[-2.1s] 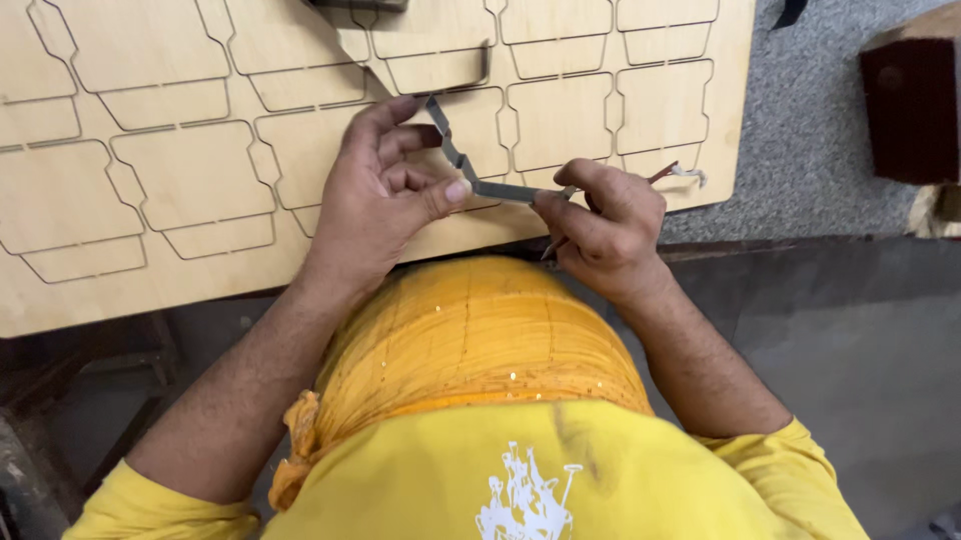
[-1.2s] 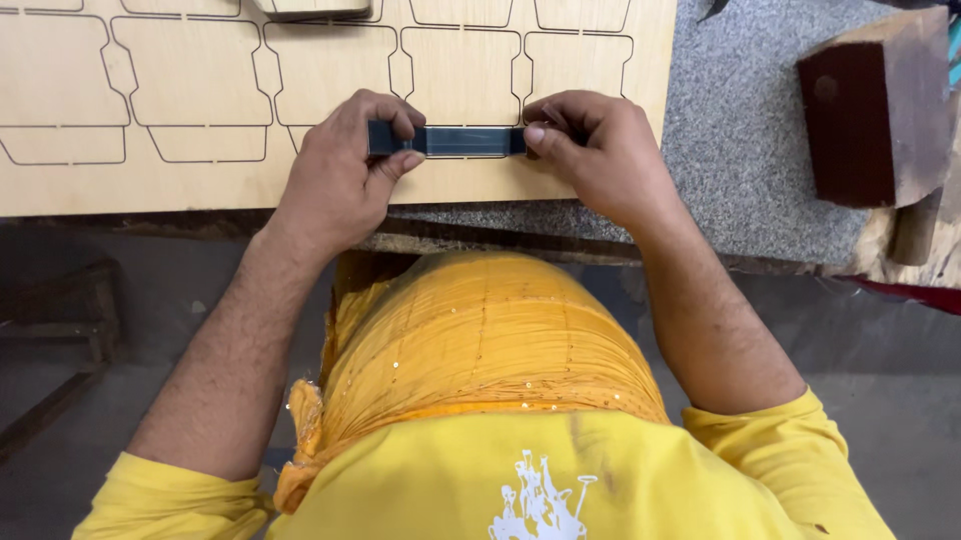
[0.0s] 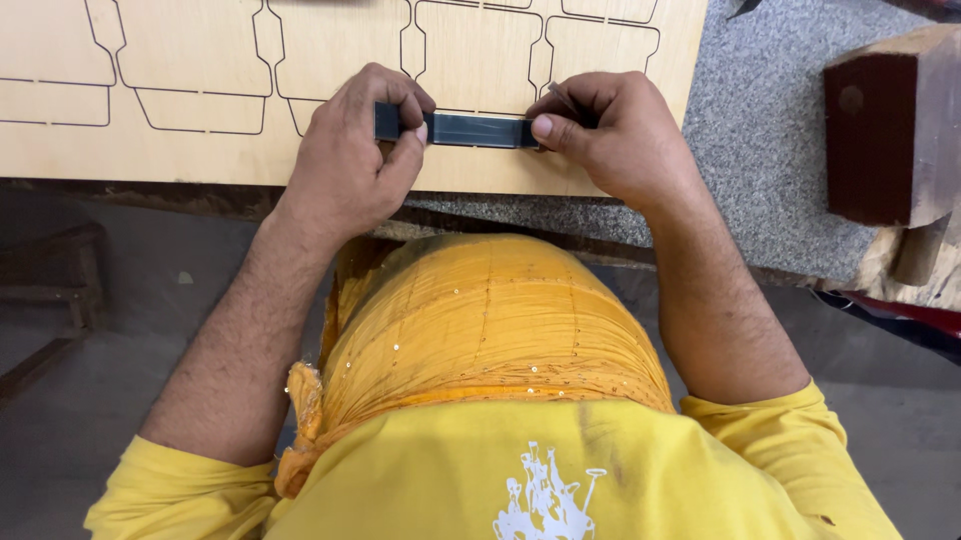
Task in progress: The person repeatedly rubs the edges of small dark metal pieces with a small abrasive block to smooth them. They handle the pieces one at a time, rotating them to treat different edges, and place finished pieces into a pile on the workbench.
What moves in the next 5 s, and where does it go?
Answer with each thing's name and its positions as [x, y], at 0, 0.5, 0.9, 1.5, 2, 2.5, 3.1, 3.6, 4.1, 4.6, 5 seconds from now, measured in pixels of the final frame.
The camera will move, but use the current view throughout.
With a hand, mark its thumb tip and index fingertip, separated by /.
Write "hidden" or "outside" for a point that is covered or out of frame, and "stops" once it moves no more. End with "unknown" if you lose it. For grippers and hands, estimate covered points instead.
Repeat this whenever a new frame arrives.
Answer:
bent dark metal strip: [455, 129] [454, 130] [454, 131] [451, 135] [453, 138] [454, 140] [457, 142] [458, 143] [463, 145] [399, 155] [266, 113]
thin reddish-brown hand tool: [568, 104] [566, 107] [564, 109] [560, 109] [570, 121] [590, 114] [584, 122] [582, 123] [606, 86] [633, 87] outside
left hand: [412, 129]/[405, 114] [409, 131]/[403, 114] [416, 130]/[414, 115] [427, 133]/[413, 123] [426, 134]/[416, 132] [428, 135]/[420, 131] [433, 137]/[427, 136] [434, 139]/[428, 138] [435, 145]/[431, 139] [371, 145]/[359, 137] [148, 74]/outside
right hand: [532, 125]/[535, 117] [530, 129]/[534, 118] [528, 130]/[530, 119] [523, 133]/[526, 119] [527, 130]/[527, 115] [496, 140]/[506, 125] [496, 149]/[508, 137] [497, 147]/[509, 138] [525, 93]/[539, 114] [596, 68]/[610, 62] outside

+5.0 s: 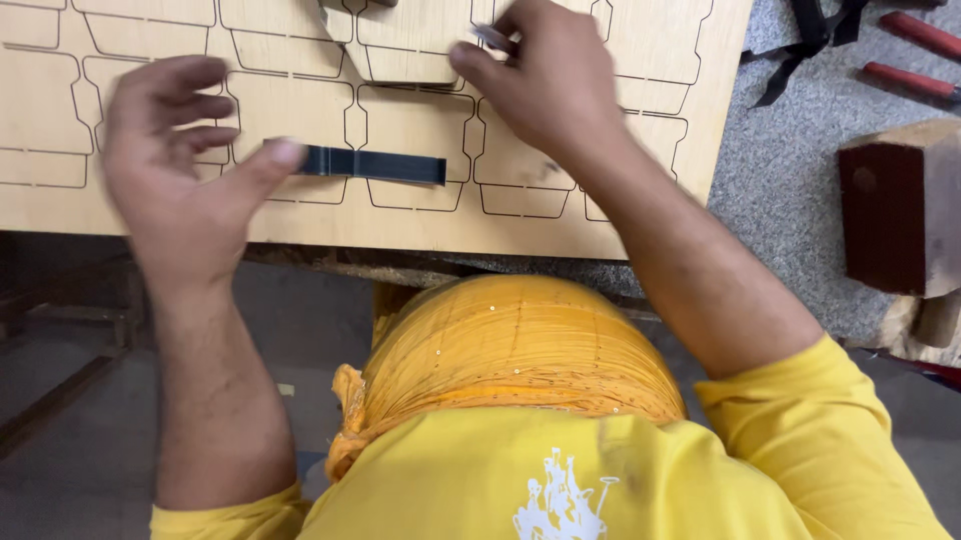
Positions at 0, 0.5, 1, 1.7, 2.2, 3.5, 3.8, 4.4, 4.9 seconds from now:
bent dark metal strip: [383, 84] [510, 183] [508, 206] [505, 217] stops
thin reddish-brown hand tool: [503, 42] [616, 163] [611, 213] [605, 213] [605, 213] hidden [632, 209] [619, 210] [618, 211]
left hand: [291, 143]/[218, 85] [488, 212]/[440, 133] [484, 213]/[477, 196] [477, 219]/[473, 206] stops
right hand: [463, 63]/[503, 56] [587, 146]/[596, 126] [578, 206]/[578, 192] [575, 207]/[572, 202] [574, 208]/[573, 202] [594, 199]/[590, 183] [553, 220]/[562, 212] [541, 227]/[549, 219] [544, 226]/[552, 219]

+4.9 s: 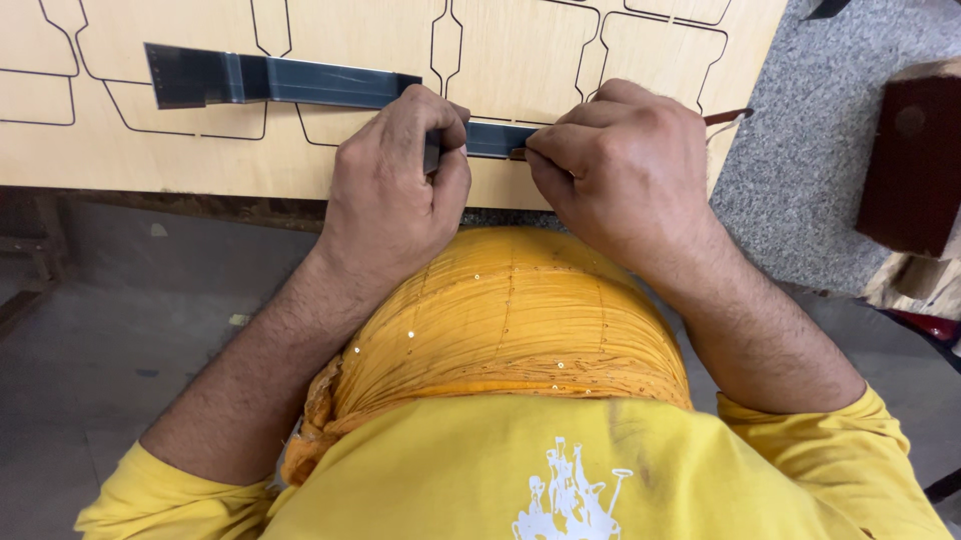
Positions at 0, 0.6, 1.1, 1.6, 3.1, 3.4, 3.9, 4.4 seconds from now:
bent dark metal strip: [279, 79] [279, 79] [279, 79] [279, 79] [67, 20] outside outside outside
bent dark metal strip: [488, 139] [487, 140] [490, 155] [182, 67] [84, 31] outside outside outside
thin reddish-brown hand tool: [631, 133] [633, 143] [709, 64] [688, 63] [680, 78] [683, 80] [676, 83] [687, 81]
left hand: [451, 144]/[450, 127] [456, 146]/[451, 131] [451, 155]/[446, 138] [176, 75]/[129, 43] outside outside outside outside
right hand: [534, 154]/[544, 145] [538, 159]/[561, 173] [644, 36]/[645, 35] [656, 49]/[667, 39] [649, 68]/[664, 56] [652, 69]/[668, 58] [651, 75]/[664, 63] [660, 72]/[673, 60]

